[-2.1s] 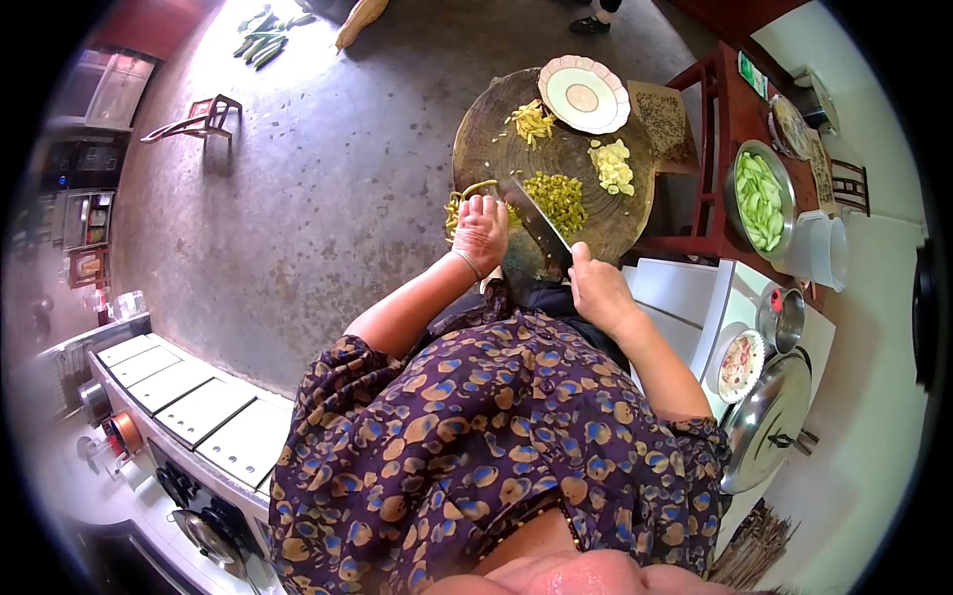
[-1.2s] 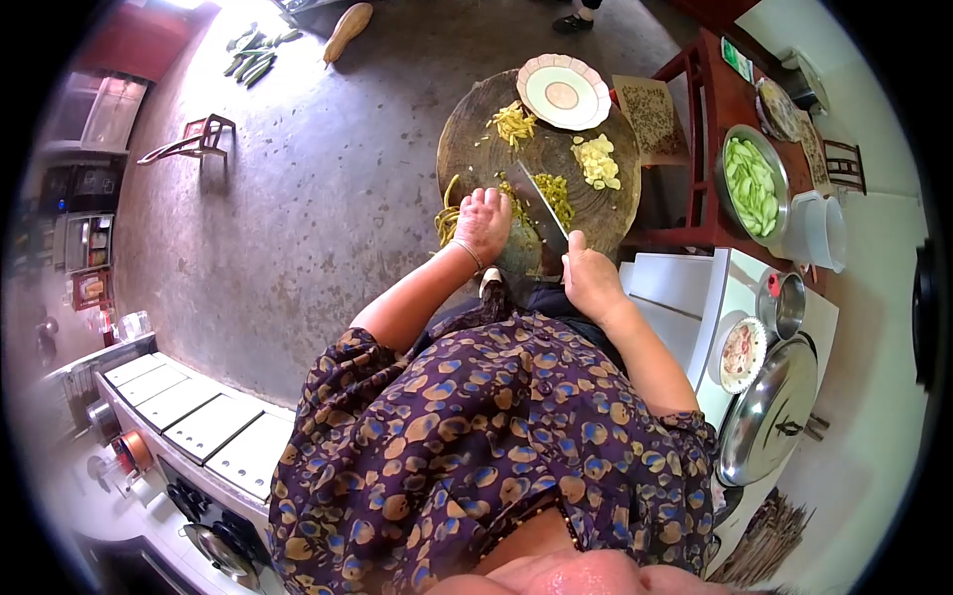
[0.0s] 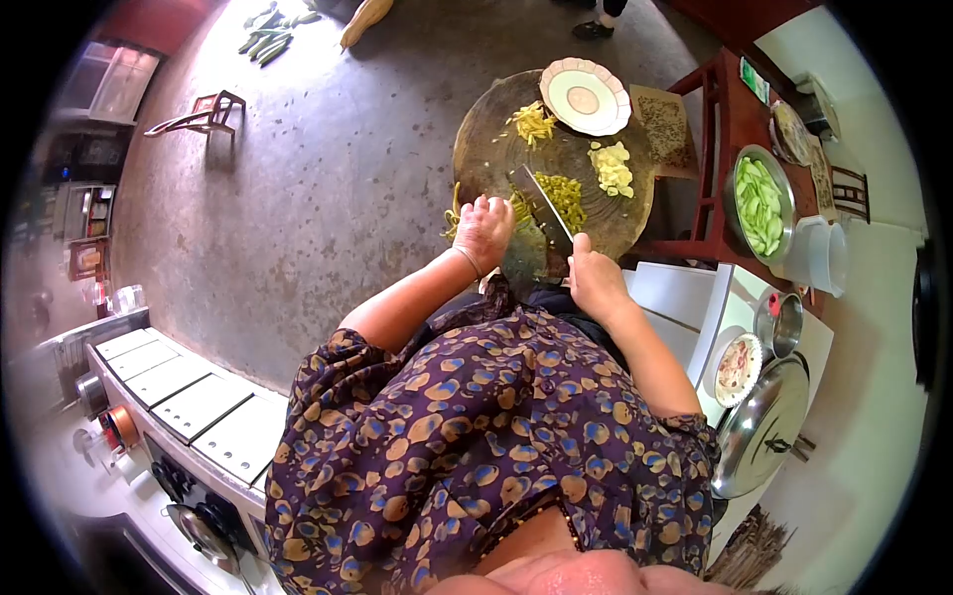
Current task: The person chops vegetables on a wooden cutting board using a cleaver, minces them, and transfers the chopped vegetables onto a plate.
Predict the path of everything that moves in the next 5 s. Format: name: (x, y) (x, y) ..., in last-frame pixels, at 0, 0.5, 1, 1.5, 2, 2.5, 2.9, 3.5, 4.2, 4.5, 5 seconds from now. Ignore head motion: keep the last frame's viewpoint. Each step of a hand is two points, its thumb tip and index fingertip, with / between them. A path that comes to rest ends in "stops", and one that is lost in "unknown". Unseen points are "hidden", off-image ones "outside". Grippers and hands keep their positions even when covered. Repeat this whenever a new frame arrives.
steel cleaver: (546, 207) (518, 194) (536, 213) (534, 204) (525, 202) (526, 214) (518, 214) (542, 209) (523, 192) (532, 211) (536, 191)
left hand: (503, 230)/(502, 209) (501, 232)/(503, 212) (502, 231)/(501, 215) (511, 231)/(497, 207) (509, 232)/(498, 210) (509, 233)/(497, 212) (507, 232)/(496, 217) (521, 222)/(502, 195) (497, 227)/(496, 212) stops
right hand: (580, 268)/(580, 252) (558, 249)/(556, 235) (578, 269)/(575, 253) (570, 262)/(570, 245) (559, 257)/(559, 241) (565, 267)/(563, 251) (553, 264)/(554, 250) (575, 265)/(577, 249) (557, 251)/(557, 232) (575, 265)/(572, 248) (570, 252)/(571, 237)

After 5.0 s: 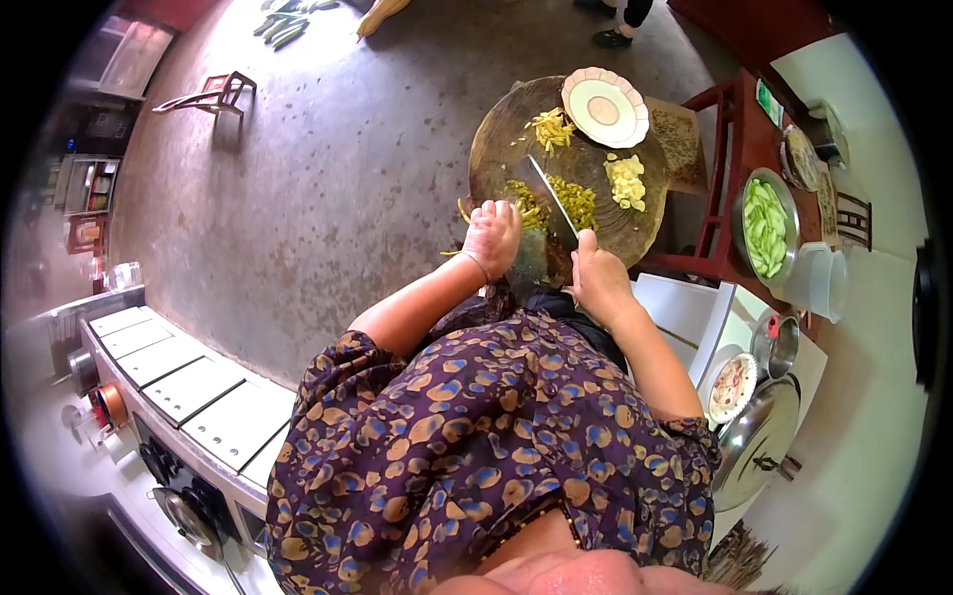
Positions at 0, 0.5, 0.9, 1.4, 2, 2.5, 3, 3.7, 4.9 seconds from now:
steel cleaver: (552, 199) (549, 210) (532, 212) (542, 221) (509, 215) (560, 212) (556, 211) (541, 200) (526, 207)
right hand: (582, 262)/(584, 248) (575, 265)/(579, 252) (573, 270)/(571, 254) (583, 275)/(582, 260) (545, 265)/(551, 252) (578, 268)/(589, 260) (582, 269)/(586, 257) (575, 261)/(575, 244) (565, 267)/(564, 251)

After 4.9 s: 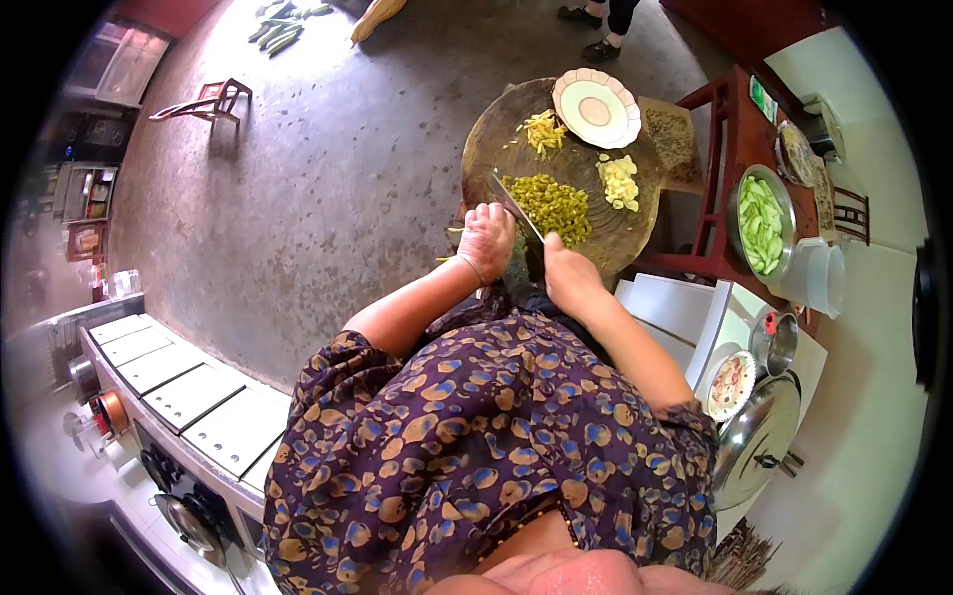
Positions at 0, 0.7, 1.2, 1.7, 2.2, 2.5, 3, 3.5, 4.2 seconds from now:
steel cleaver: (518, 210) (552, 211) (538, 214) (537, 217) (536, 206) (538, 219) (542, 201) (535, 218) (533, 219)
bunch of pickled long beans: (482, 229) (499, 216) (483, 230) (484, 229) (483, 230) (485, 230) (491, 226) (484, 231) (481, 232)
left hand: (507, 236)/(501, 216) (523, 237)/(501, 190) (504, 235)/(503, 216) (505, 236)/(502, 219) (504, 234)/(503, 212) (507, 231)/(507, 214) (509, 227)/(508, 209) (506, 239)/(502, 216) (512, 241)/(506, 224)
right hand: (558, 268)/(557, 253) (575, 265)/(583, 256) (575, 264)/(574, 249) (574, 269)/(578, 255) (572, 265)/(572, 249) (579, 273)/(578, 258) (565, 254)/(574, 245) (576, 271)/(572, 255) (568, 269)/(570, 250)

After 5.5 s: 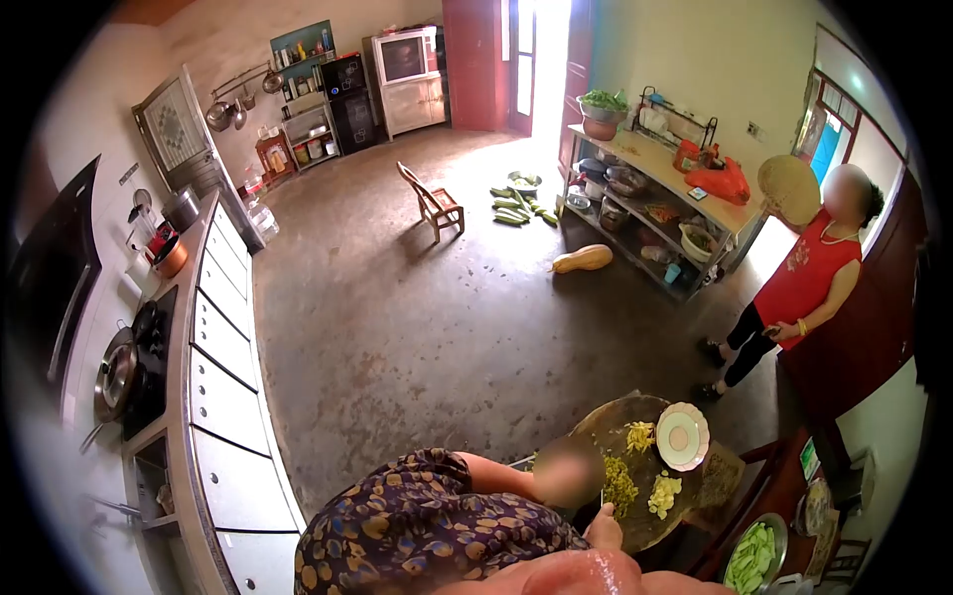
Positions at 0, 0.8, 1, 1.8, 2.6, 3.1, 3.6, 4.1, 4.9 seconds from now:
left hand: (583, 495)/(590, 491) (575, 482)/(568, 482) stops

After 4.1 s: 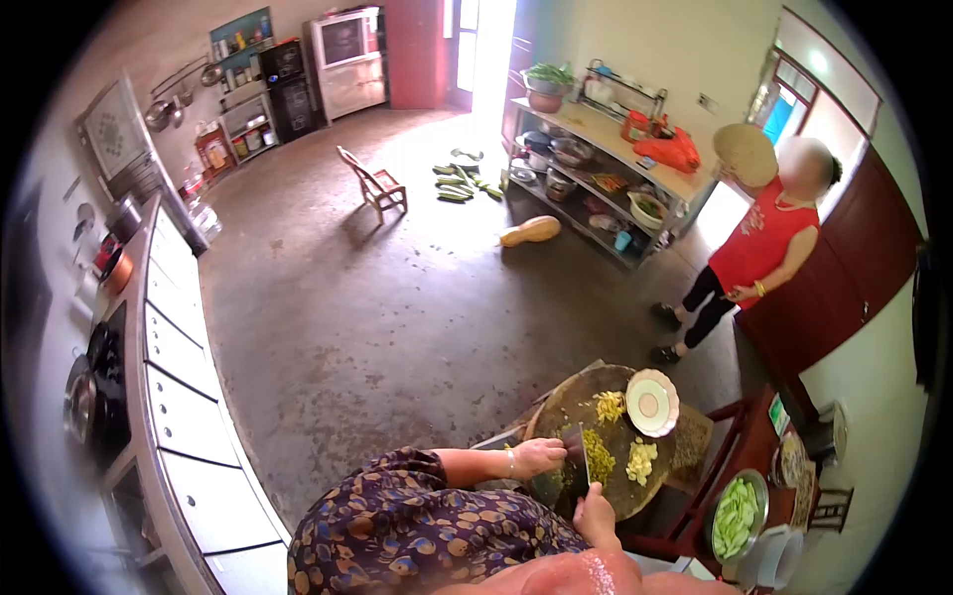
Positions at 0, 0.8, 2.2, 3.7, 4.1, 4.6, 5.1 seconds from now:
left hand: (544, 473)/(552, 466) (547, 469)/(551, 464) (544, 461)/(555, 458) (540, 462)/(553, 460) (548, 461)/(557, 458) (551, 460)/(559, 456) (557, 453)/(560, 449)

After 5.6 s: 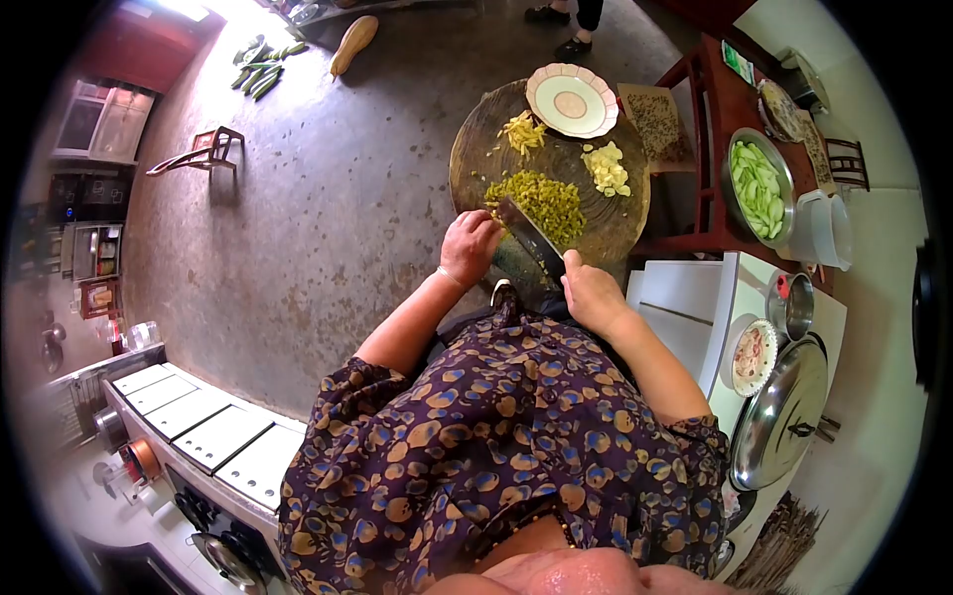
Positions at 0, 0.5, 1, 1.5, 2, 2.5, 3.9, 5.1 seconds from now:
steel cleaver: (530, 235) (516, 225) (515, 221) (518, 231) (524, 234) (520, 230) stops
left hand: (501, 234)/(498, 225) (495, 241)/(499, 234) (500, 242)/(504, 234) (496, 244)/(499, 236) (499, 247)/(503, 236) (497, 246)/(498, 239) (498, 246)/(497, 242) (496, 253)/(495, 247)
right hand: (564, 279)/(573, 267) (561, 274)/(558, 260) (562, 271)/(559, 256) (561, 276)/(561, 260) (567, 273)/(569, 260) (564, 269)/(567, 255) stops

